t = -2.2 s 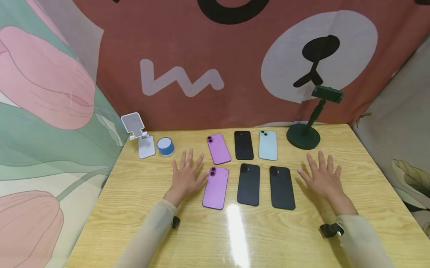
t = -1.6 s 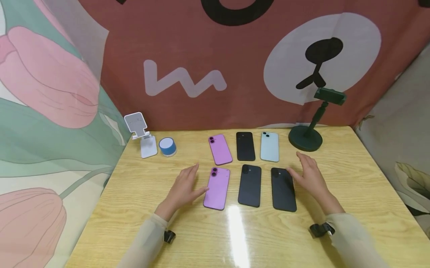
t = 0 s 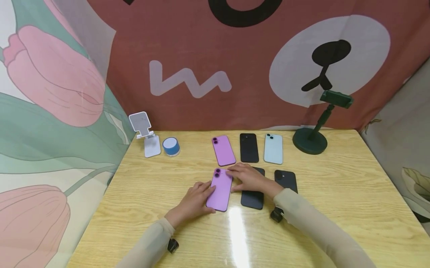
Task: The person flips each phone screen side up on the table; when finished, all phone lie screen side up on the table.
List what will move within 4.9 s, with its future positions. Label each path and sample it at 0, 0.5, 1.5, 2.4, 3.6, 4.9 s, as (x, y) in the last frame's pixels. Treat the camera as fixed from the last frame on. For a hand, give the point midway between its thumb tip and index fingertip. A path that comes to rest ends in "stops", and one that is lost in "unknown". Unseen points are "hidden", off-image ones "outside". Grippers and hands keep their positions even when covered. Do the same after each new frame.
left hand: (217, 199) (217, 199) (215, 193) (221, 196) (217, 180) (216, 186)
right hand: (230, 181) (229, 182) (229, 179) (229, 178) (225, 170) (232, 169)

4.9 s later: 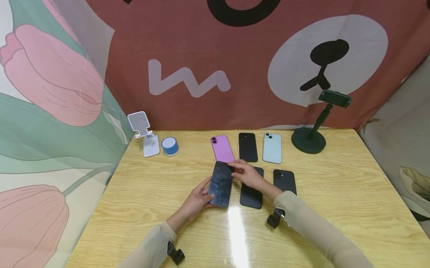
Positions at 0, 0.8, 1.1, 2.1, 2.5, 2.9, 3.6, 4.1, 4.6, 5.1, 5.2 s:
left hand: (214, 186) (213, 192) (214, 192) (210, 192) (212, 192) (214, 190) (243, 192) (253, 196) stops
right hand: (231, 169) (229, 170) (229, 172) (227, 173) (227, 173) (229, 174) (249, 173) (264, 171) (263, 176) (261, 180) (261, 180)

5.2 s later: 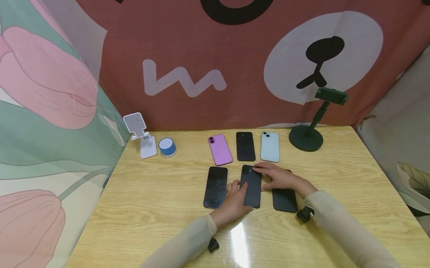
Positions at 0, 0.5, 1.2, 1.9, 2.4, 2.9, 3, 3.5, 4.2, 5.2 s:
dark gray phone: (251, 186) (251, 187) (266, 189) (267, 190) (261, 188) (261, 189) (261, 189) (259, 188) (259, 187) (255, 184)
black phone: (285, 196) (285, 196) (301, 193) (312, 201) (309, 198) stops
left hand: (252, 196) (252, 195) (254, 198) (262, 200) (260, 197) (260, 197) (259, 197) (256, 196) (255, 196) (261, 188)
right hand: (259, 179) (258, 180) (261, 172) (276, 181) (271, 181) (271, 181) (271, 181) (270, 180) (271, 179) (265, 172)

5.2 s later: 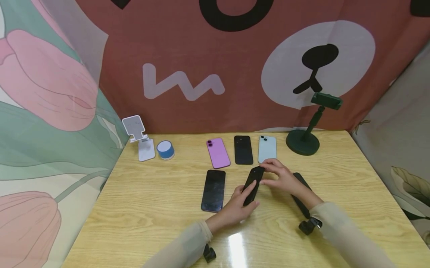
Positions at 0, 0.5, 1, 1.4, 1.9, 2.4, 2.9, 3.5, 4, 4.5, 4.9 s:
dark gray phone: (253, 185) (251, 181) (248, 183) (250, 183) (251, 187) (249, 190) (249, 191) stops
left hand: (259, 190) (250, 182) (240, 176) (240, 179) (245, 188) (247, 192) (246, 196) (244, 196) stops

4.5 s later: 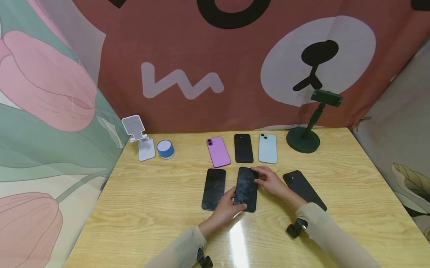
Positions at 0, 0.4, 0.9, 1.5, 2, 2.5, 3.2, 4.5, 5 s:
black phone: (304, 191) (304, 191) (304, 191) (304, 191) (304, 191) (304, 191) (303, 193) (302, 193) (294, 193)
left hand: (243, 196) (242, 196) (243, 194) (245, 193) (257, 189) (283, 197) (303, 200) (312, 207) (299, 204)
right hand: (255, 174) (255, 175) (255, 175) (260, 173) (272, 170) (291, 169) (302, 172) stops

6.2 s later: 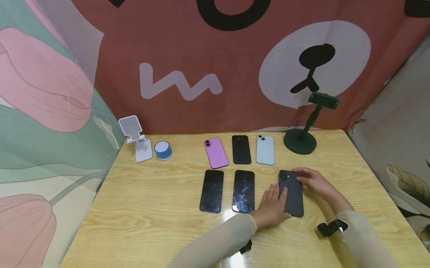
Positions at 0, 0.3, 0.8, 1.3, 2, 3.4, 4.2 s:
black phone: (291, 194) (289, 193) (285, 188) (282, 184) (278, 180) (279, 186) (280, 188)
right hand: (297, 174) (296, 174) (292, 169) (291, 165) (289, 160) (283, 170) (285, 172)

